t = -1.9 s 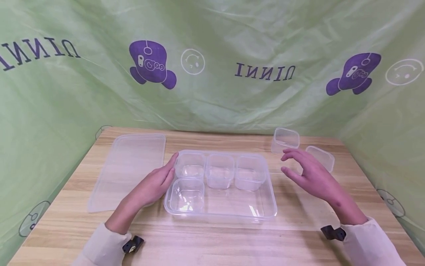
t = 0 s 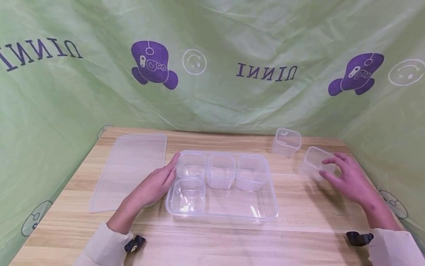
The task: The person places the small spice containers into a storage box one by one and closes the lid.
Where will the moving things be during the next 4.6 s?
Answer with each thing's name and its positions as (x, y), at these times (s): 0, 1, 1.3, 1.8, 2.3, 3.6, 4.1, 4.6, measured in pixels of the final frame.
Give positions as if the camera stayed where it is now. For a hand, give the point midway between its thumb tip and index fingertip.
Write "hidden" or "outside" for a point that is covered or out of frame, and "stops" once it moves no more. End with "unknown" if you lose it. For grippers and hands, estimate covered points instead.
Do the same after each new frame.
small clear plastic container: (317, 165) (317, 165) (316, 165) (315, 164) (315, 163) (303, 160) (287, 162) (270, 169)
right hand: (324, 169) (324, 168) (325, 172) (327, 173) (328, 173) (318, 175) (304, 178) (287, 186)

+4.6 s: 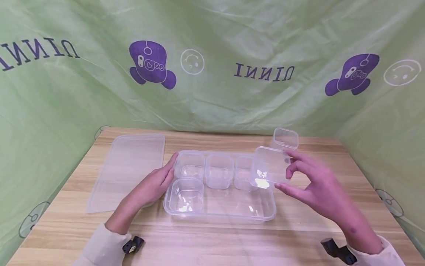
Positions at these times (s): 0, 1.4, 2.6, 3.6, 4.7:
small clear plastic container: (270, 168) (237, 190) (221, 196) stops
right hand: (286, 185) (249, 208) (235, 213) (230, 214) (240, 193)

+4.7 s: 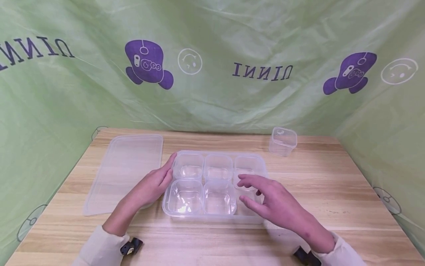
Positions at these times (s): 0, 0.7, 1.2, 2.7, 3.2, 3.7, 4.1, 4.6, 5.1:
right hand: (240, 194) (269, 161) (280, 150) (288, 144) (291, 147) (290, 147) (292, 146) (293, 146) (296, 148)

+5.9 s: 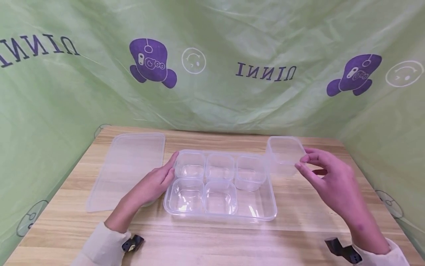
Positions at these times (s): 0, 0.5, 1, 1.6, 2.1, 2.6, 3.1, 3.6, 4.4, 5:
small clear plastic container: (285, 156) (274, 170) (271, 182) (265, 191) (258, 195) (256, 197) stops
right hand: (301, 166) (293, 183) (291, 197) (284, 207) (279, 207) (273, 210) (270, 213) (267, 217) (266, 219) (266, 196)

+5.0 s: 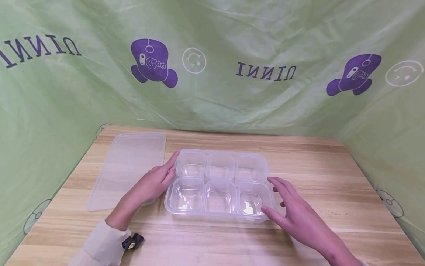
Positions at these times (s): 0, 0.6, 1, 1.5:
left hand: (176, 160) (161, 161) (141, 165) (111, 160)

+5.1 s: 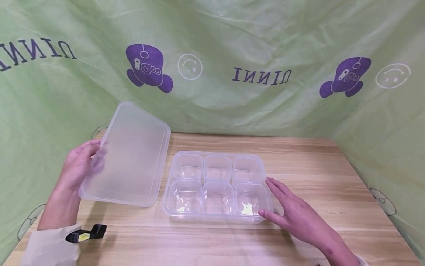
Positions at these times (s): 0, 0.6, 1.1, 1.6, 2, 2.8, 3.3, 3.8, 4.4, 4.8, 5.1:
translucent storage box lid: (129, 156) (135, 151) (142, 151) (153, 152) (164, 150) (192, 159) (197, 163) (195, 169) (196, 164) (200, 161) (207, 161)
left hand: (102, 144) (110, 142) (120, 147) (135, 152) (143, 158) (171, 181) (181, 187) (186, 193) (187, 195) (187, 189) (175, 169)
right hand: (264, 196) (266, 197) (265, 195) (266, 188) (262, 177) (250, 165) (248, 156) (247, 161) (248, 168) (252, 167) (258, 168)

